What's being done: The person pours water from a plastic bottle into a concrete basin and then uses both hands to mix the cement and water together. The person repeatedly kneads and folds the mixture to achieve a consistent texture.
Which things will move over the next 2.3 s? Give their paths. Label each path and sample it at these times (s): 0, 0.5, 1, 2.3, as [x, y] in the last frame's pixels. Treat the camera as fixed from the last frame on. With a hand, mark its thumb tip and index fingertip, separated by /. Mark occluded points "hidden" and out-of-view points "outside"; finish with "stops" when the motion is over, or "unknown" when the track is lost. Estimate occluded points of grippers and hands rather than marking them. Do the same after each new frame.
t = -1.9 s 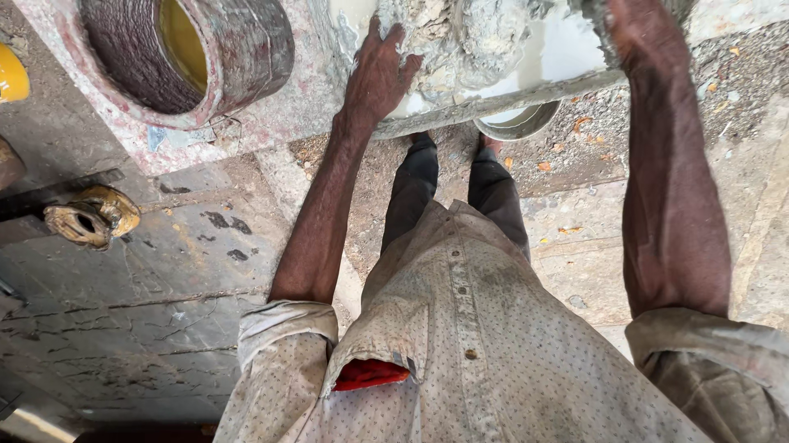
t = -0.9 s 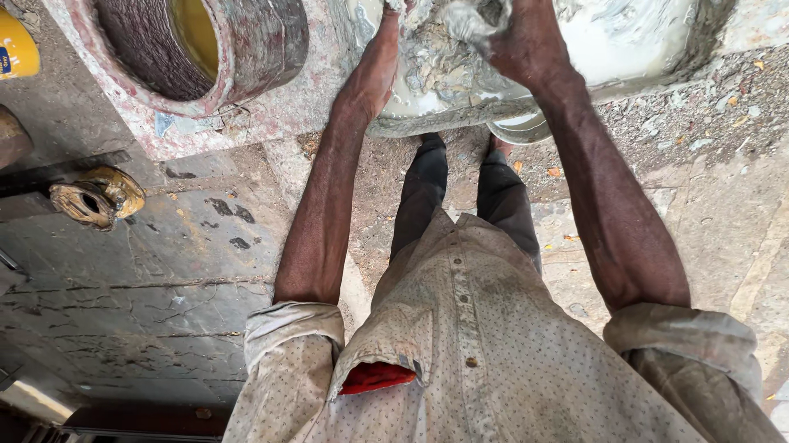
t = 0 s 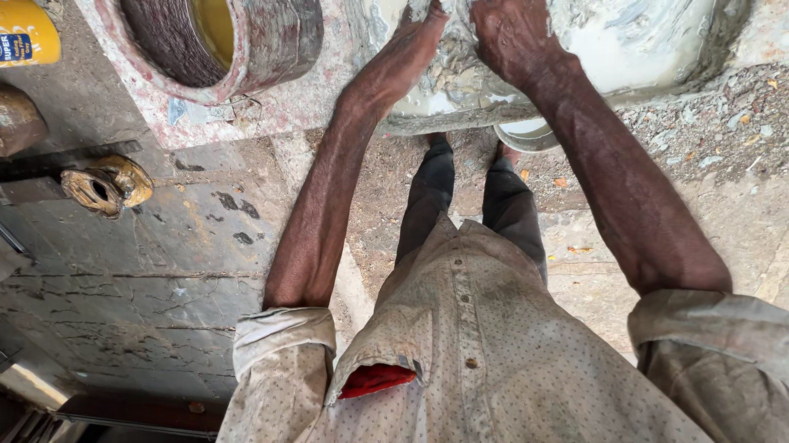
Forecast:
left hand: [435, 17]/outside [399, 11]/outside [425, 23]/outside [425, 21]/outside
right hand: [483, 36]/[483, 13] [509, 17]/outside [491, 15]/[485, 6] [473, 21]/[476, 24]

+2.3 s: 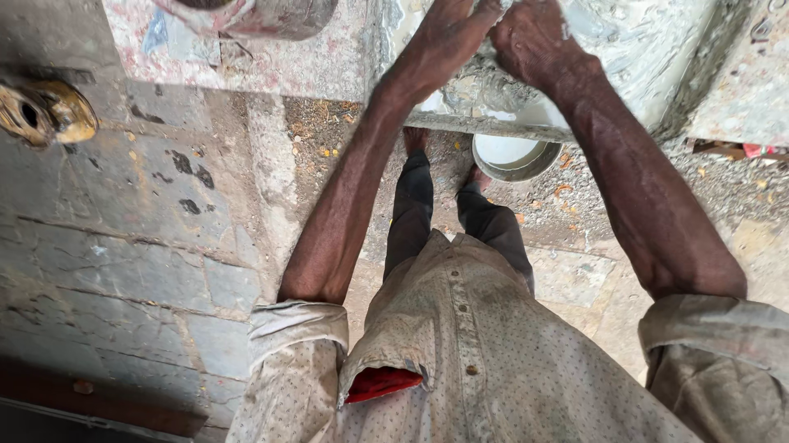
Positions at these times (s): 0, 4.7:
wet grey cement mixture: [499, 68] outside
left hand: [488, 12]/outside [441, 65]/[428, 80]
right hand: [512, 33]/[513, 37] outside

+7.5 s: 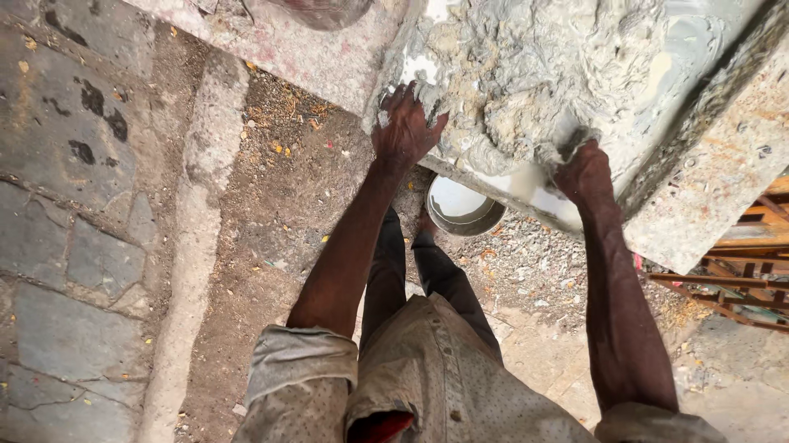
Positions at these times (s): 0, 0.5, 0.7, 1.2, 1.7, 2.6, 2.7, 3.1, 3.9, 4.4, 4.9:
wet grey cement mixture: [536, 86] [516, 88] [524, 65] [545, 88] [558, 105] [537, 109] [529, 103] [498, 80] [536, 73] [548, 87] [531, 70]
left hand: [446, 112]/[418, 104] [449, 120]/[413, 95] [448, 118]/[416, 108] [443, 111]/[414, 89] [442, 110]/[411, 87] [441, 110]/[402, 85] [440, 111]/[401, 84] [435, 109]/[400, 75] [443, 103]/[404, 72] [446, 99]/[407, 72] [447, 104]/[410, 75]
right hand: [557, 154]/[572, 143] [540, 99]/[562, 108] [565, 52]/[593, 44] [600, 73]/[634, 42] [576, 127]/[600, 98] [521, 177]/[539, 174] [499, 170]/[519, 168] [444, 119]/[455, 120] [535, 119]/[545, 98] [576, 135]/[599, 94] [498, 118]/[502, 100]

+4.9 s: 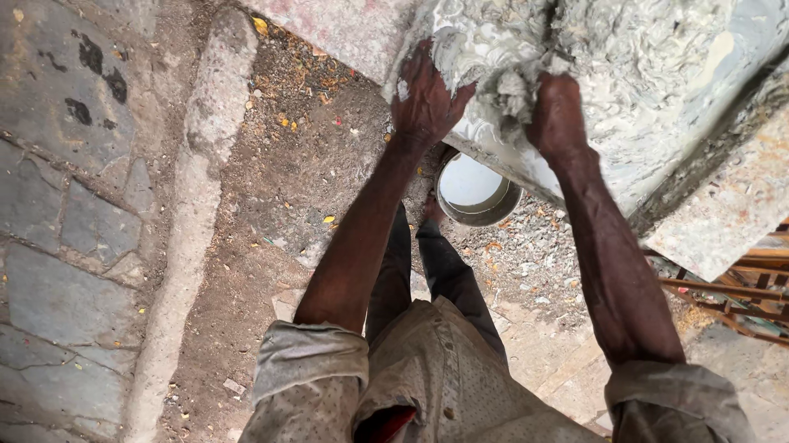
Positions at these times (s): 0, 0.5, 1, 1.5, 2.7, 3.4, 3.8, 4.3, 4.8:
wet grey cement mixture: [567, 55] [552, 51] [561, 48] [548, 61] [561, 79] [547, 81] [559, 71] [558, 85] [557, 92]
left hand: [475, 84]/[437, 49] [474, 86]/[429, 48] [475, 86]/[433, 44] [475, 85]/[431, 43] [473, 84]/[429, 54] [468, 96]/[433, 77] [473, 99]/[434, 67] [478, 104]/[444, 72] [479, 108]/[454, 94]
right hand: [525, 104]/[532, 85] [556, 59]/outside [603, 27]/outside [507, 22]/outside [570, 119]/[572, 111] [550, 128]/[561, 111] [540, 115]/[555, 103] [547, 141]/[552, 124] [542, 144]/[543, 124]

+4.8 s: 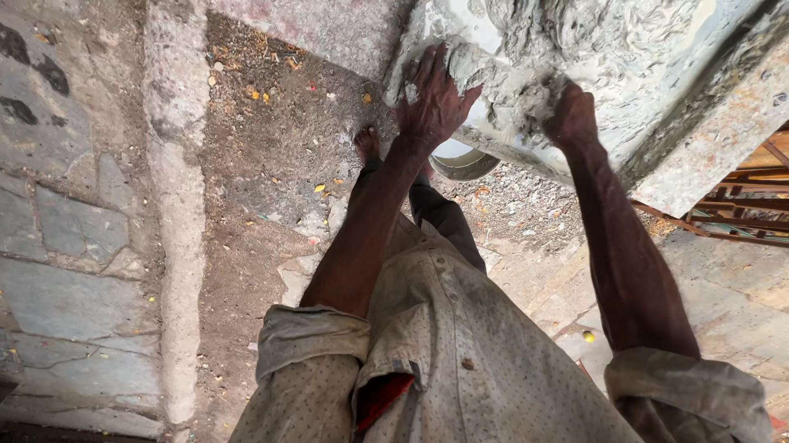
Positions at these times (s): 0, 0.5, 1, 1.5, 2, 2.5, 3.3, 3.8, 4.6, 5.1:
wet grey cement mixture: [561, 55] [559, 65] [552, 68] [546, 67] [552, 67] [553, 71] [530, 42] [517, 53] [557, 45] [561, 34]
left hand: [481, 88]/[451, 71] [481, 99]/[447, 86] [480, 99]/[447, 93] [483, 102]/[449, 99] [483, 104]/[449, 94] [479, 96]/[445, 86] [459, 69]/[412, 36] [459, 70]/[412, 26] [454, 68]/[415, 27] [461, 66]/[413, 26]
right hand: [546, 113]/[547, 91] [558, 116]/[563, 106] [552, 114]/[554, 102] [550, 115]/[558, 106] [551, 103]/[548, 105] [545, 100]/[553, 98] [520, 74]/[528, 73] [479, 30]/[480, 17] [539, 95]/[550, 94] [578, 84]/[581, 72]

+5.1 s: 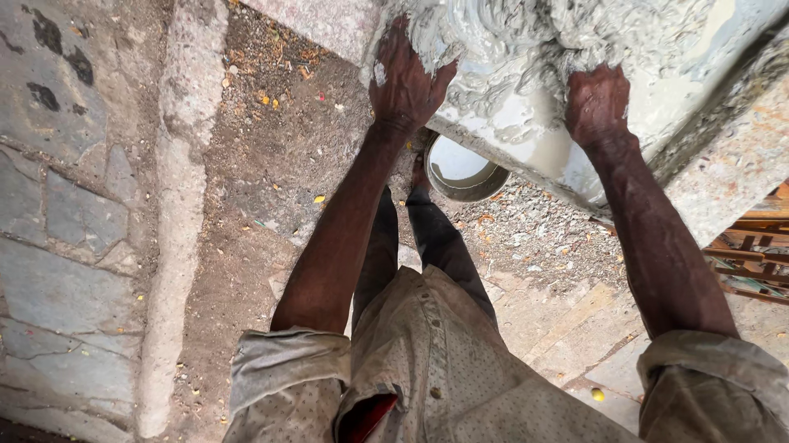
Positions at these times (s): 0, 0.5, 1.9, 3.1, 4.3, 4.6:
wet grey cement mixture: [561, 43] [603, 30] [562, 58] outside [534, 27] outside
left hand: [451, 66]/[404, 22] [455, 63]/[406, 26] [460, 63]/[420, 40] [454, 85]/[426, 71] [442, 79]/[424, 50] [432, 79]/[413, 51]
right hand: [576, 95]/[580, 83] [639, 35]/[663, 11] [573, 108]/[598, 50] [536, 22]/outside outside [549, 29]/[593, 1]

